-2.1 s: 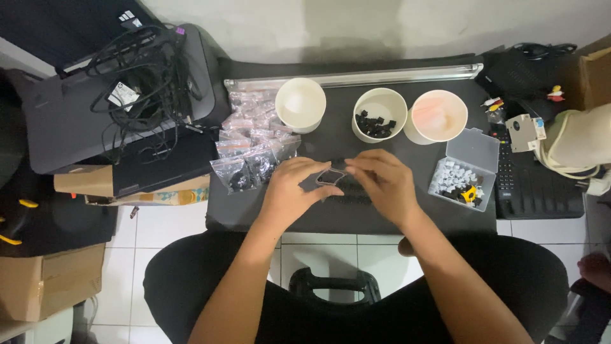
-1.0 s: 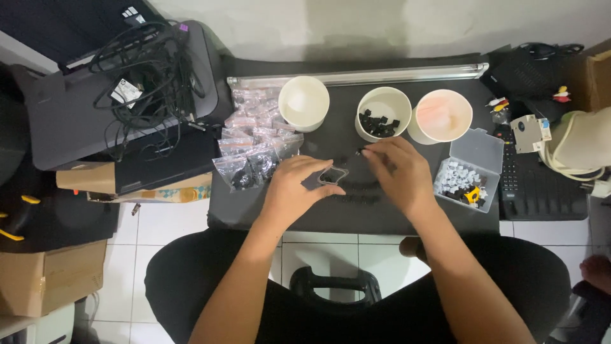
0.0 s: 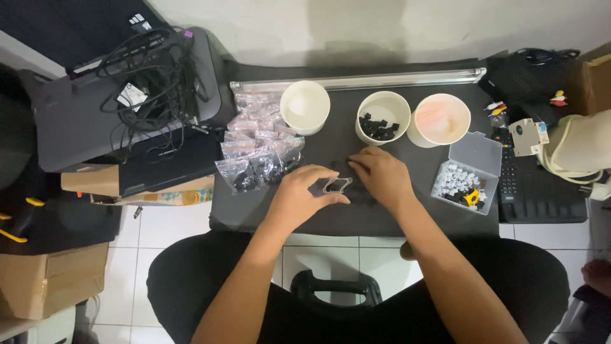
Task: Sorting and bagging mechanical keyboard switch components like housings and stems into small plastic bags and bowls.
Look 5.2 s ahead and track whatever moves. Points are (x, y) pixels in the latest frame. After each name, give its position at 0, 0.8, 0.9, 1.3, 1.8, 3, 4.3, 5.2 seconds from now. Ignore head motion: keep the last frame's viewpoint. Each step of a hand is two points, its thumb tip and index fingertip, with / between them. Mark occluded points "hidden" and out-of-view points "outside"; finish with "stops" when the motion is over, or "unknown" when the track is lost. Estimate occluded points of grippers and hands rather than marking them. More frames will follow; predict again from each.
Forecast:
small clear zip bag with black parts: (336, 185) (333, 181) (331, 179) (326, 177) (327, 178) (321, 174) (330, 174) (327, 172)
black switch housing: hidden hidden hidden (335, 162) (389, 134) (347, 114) hidden hidden
left hand: (344, 200)/(337, 175) (344, 197)/(332, 158) (342, 194)/(331, 158) (336, 187)/(327, 159) (337, 195)/(321, 150) (332, 185)/(321, 157) (341, 188)/(332, 158) (338, 185)/(328, 155)
right hand: (354, 164)/(353, 160) (359, 165)/(359, 158) (362, 160)/(363, 153) (340, 171)/(337, 164) (392, 142)/(398, 131) (343, 146)/(349, 130) (347, 168)/(354, 159) (341, 181)/(344, 179)

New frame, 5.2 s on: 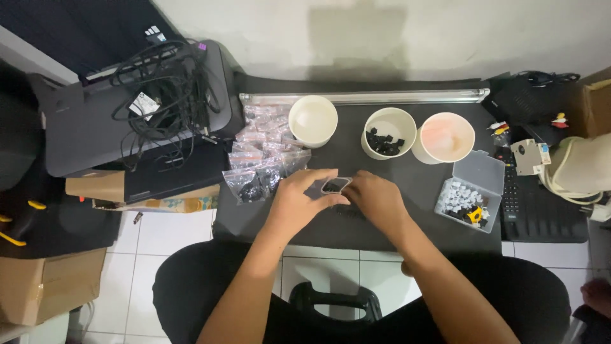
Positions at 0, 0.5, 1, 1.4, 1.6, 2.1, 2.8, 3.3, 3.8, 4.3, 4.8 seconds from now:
small clear zip bag with black parts: (335, 186) (340, 185) (335, 189) (337, 195) (351, 191) (376, 202) (383, 220) (366, 212) (356, 203) (360, 202) (342, 186)
left hand: (345, 200)/(336, 169) (355, 203)/(341, 161) (359, 202)/(338, 177) (359, 203)/(342, 177) (365, 205)/(352, 176) (371, 200)/(365, 193) (375, 216)/(374, 208) (358, 209)/(362, 206) (349, 201)/(351, 197) (352, 197)/(355, 194) (348, 188)/(344, 187)
right hand: (346, 195)/(349, 193) (357, 184)/(353, 173) (360, 200)/(350, 192) (356, 198)/(350, 194) (373, 188)/(371, 186) (392, 207)/(394, 195) (386, 224)/(385, 212) (370, 212)/(370, 207) (367, 205)/(363, 200) (368, 205)/(369, 202) (355, 211)/(356, 191)

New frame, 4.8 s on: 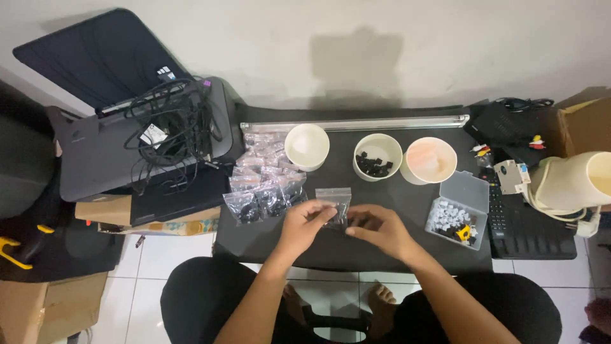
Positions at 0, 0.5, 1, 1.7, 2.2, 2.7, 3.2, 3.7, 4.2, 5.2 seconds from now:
left hand: (338, 208)/(335, 207) (345, 225)/(334, 199) (342, 218)/(334, 203) (344, 210)/(334, 201) (342, 219)/(332, 199) (343, 218)/(333, 203) (345, 211)/(338, 196) (342, 215)/(333, 201) (334, 208)/(329, 201) (334, 214)/(329, 197)
right hand: (346, 230)/(347, 210) (352, 222)/(348, 211) (349, 221)/(348, 211) (348, 220)/(347, 208) (349, 220)/(348, 212) (349, 216)/(347, 211) (343, 220)/(348, 203) (348, 218)/(349, 208) (348, 214)/(348, 209) (351, 210)/(351, 207)

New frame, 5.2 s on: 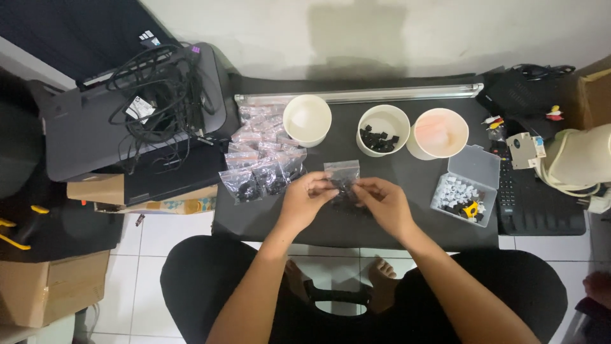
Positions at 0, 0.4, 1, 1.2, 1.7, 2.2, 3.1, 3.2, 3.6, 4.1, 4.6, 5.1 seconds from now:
small clear zip bag with black parts: (342, 179) (314, 177) (246, 192) stops
left hand: (337, 192)/(330, 175) (301, 189)/(298, 171) (232, 203)/(233, 195) (234, 203)/(232, 192) (232, 197)/(223, 185) (305, 183)/(298, 179) (421, 161)/(420, 159) (449, 156)/(446, 149) (457, 157)/(454, 154) (462, 163)/(458, 158) (455, 152)/(453, 140) (460, 152)/(462, 136)
right hand: (354, 189)/(354, 185) (324, 189)/(327, 184) (254, 198)/(256, 193) (253, 207)/(259, 190) (253, 204)/(259, 188) (329, 185)/(335, 178) (448, 145)/(448, 145) (468, 141)/(465, 142) (484, 134)/(476, 135) (491, 131)/(484, 131) stops

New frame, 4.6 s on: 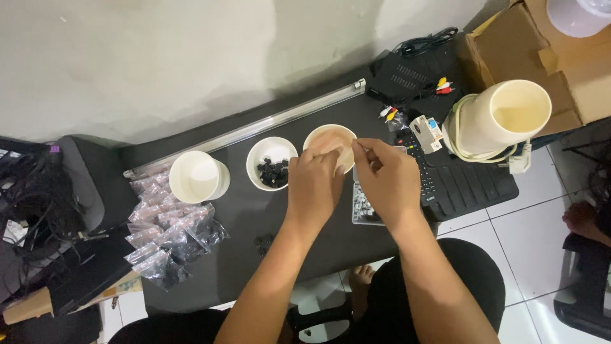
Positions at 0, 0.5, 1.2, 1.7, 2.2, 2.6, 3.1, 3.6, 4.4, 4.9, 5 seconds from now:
small clear zip bag: hidden (335, 161) (281, 200) (251, 246) (249, 244) (244, 245) (253, 246) (244, 242) (243, 245) (247, 250) (249, 250)
left hand: (342, 169)/(339, 156) (345, 169)/(340, 153) (271, 206)/(263, 202) (250, 254)/(247, 238) (246, 248)/(237, 244) (254, 255)/(243, 238) (252, 245)/(250, 237) (251, 252)/(236, 232) (251, 250)/(240, 236) (262, 264)/(247, 230) (263, 261)/(250, 233)
right hand: (358, 147)/(357, 145) (359, 147)/(359, 144) (291, 204)/(286, 198) (268, 249)/(267, 228) (263, 246)/(261, 234) (251, 247)/(247, 229) (254, 243)/(252, 229) (257, 241)/(259, 233) (255, 243)/(253, 234) (259, 244)/(255, 238) (262, 244)/(256, 238)

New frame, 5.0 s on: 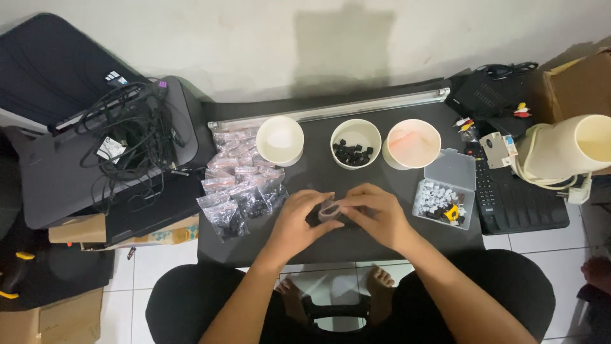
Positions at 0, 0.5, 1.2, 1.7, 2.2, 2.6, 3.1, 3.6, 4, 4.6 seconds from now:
small clear zip bag: (329, 211) (331, 210) (327, 211) (318, 206) (321, 207) (327, 208) stops
black switch housing: hidden hidden hidden hidden (360, 209) (352, 196) hidden hidden hidden hidden
left hand: (340, 225)/(333, 197) (339, 228)/(332, 196) (338, 230)/(332, 192) (329, 216)/(321, 187) (330, 218)/(325, 191) (336, 223)/(329, 191) stops
right hand: (344, 209)/(339, 202) (345, 206)/(342, 202) (338, 216)/(335, 201) (356, 199)/(354, 192) (363, 213)/(364, 210) (354, 202)/(355, 193) (350, 210)/(346, 199) (356, 214)/(355, 211) (354, 210)/(352, 204) (359, 196)/(353, 191)

